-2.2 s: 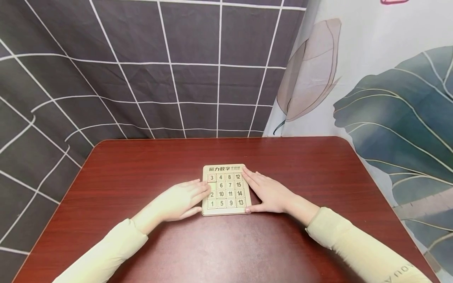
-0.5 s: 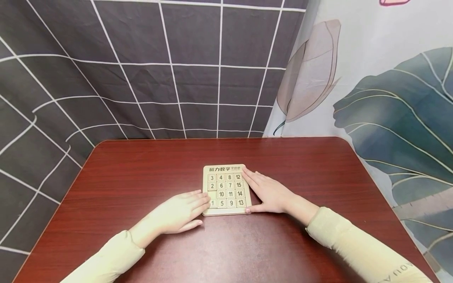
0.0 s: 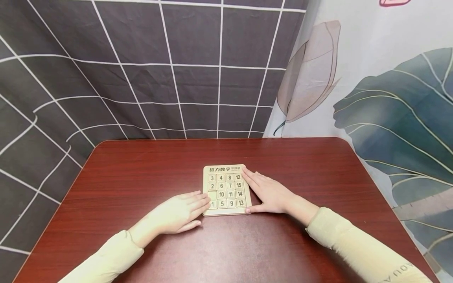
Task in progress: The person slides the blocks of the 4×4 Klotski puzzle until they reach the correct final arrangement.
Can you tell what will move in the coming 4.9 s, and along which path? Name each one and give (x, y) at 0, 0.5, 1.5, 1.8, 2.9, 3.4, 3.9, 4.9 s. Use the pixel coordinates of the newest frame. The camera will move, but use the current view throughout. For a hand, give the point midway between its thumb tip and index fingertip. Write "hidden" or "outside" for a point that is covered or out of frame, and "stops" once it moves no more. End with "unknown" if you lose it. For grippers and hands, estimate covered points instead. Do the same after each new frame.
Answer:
wooden number 1 tile: (212, 204) (213, 195) (213, 194) (213, 194) hidden hidden hidden hidden
wooden number 5 tile: (222, 204) (222, 204) (213, 203) hidden hidden hidden hidden hidden
wooden number 13 tile: (241, 203) (241, 203) (241, 203) (241, 203) (241, 203) (240, 203) (231, 204) hidden
wooden number 14 tile: (240, 193) (240, 193) (240, 193) (240, 193) (240, 193) (240, 193) (240, 193) (241, 203)
left hand: (208, 214) (209, 205) (210, 218) (219, 217) (227, 215) (236, 216) (227, 214) (237, 213)

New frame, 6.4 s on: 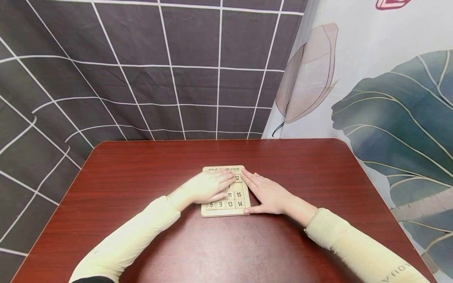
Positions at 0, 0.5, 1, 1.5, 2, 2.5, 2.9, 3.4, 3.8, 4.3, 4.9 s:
left hand: (234, 188) (235, 195) (227, 188) (229, 187) (230, 186) (218, 188) (225, 189) (213, 188) (210, 190) (217, 190) (209, 195)

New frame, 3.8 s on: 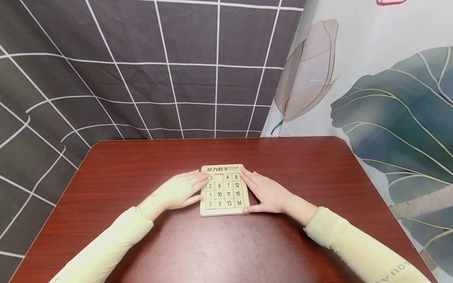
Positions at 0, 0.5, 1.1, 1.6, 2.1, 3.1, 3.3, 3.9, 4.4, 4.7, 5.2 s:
wooden number 1 tile: (210, 195) (210, 195) (210, 195) (210, 195) (210, 190) (210, 186) stops
wooden number 5 tile: (210, 204) (210, 204) (210, 204) (210, 204) (210, 204) (210, 198) (210, 195) (210, 194) (210, 194) (210, 194) hidden
wooden number 9 tile: (220, 204) (220, 204) (220, 204) (220, 204) (220, 204) (220, 204) (220, 204) (220, 203) (213, 203) (210, 204) hidden
left hand: (209, 189) (216, 190) (208, 194) (209, 197) (208, 202) (209, 212) (210, 209) (214, 217) (210, 217) (208, 215) (225, 215)

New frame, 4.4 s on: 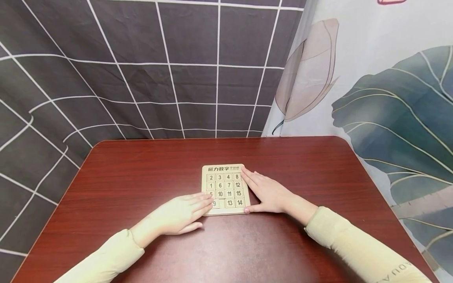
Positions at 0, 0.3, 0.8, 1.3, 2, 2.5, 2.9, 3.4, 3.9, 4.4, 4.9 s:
wooden number 13 tile: (230, 203) (230, 203) (230, 203) (222, 203) hidden hidden hidden hidden hidden (220, 203) (220, 203)
wooden number 14 tile: (240, 202) (240, 202) (240, 202) (240, 202) (240, 202) (233, 203) stops
left hand: (211, 217) (209, 214) (225, 214) (217, 215) (235, 215) (230, 214) (227, 211) (235, 206) (236, 214) (235, 197) (235, 205)

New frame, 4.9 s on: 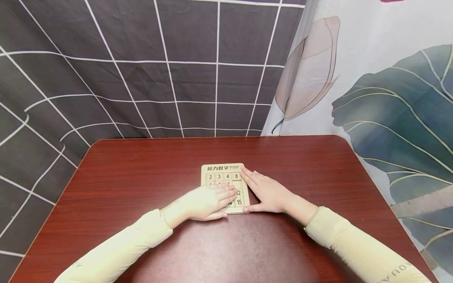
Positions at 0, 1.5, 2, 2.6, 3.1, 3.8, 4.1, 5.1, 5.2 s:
left hand: (235, 205) (226, 186) (234, 185) (216, 187) (225, 187) (207, 190) (210, 189) (209, 195) (209, 195)

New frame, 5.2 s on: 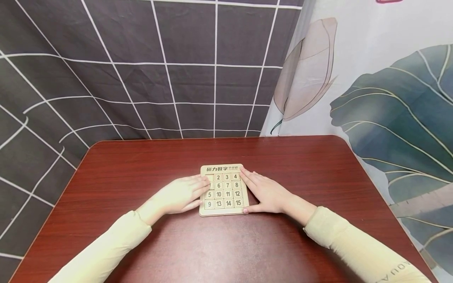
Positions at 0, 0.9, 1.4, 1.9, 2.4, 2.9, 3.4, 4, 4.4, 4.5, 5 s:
wooden number 9 tile: (210, 204) (210, 204) (210, 204) (210, 204) (210, 195) (209, 195) (209, 195) hidden hidden hidden hidden
wooden number 14 tile: (229, 203) (229, 203) (229, 203) (229, 203) (229, 203) (229, 203) (229, 203) (228, 203) (219, 204) (218, 204) hidden
left hand: (208, 195) (208, 204) (208, 200) (208, 214) (209, 207) (214, 217) (206, 218) (222, 216) (216, 217) (214, 217) unknown

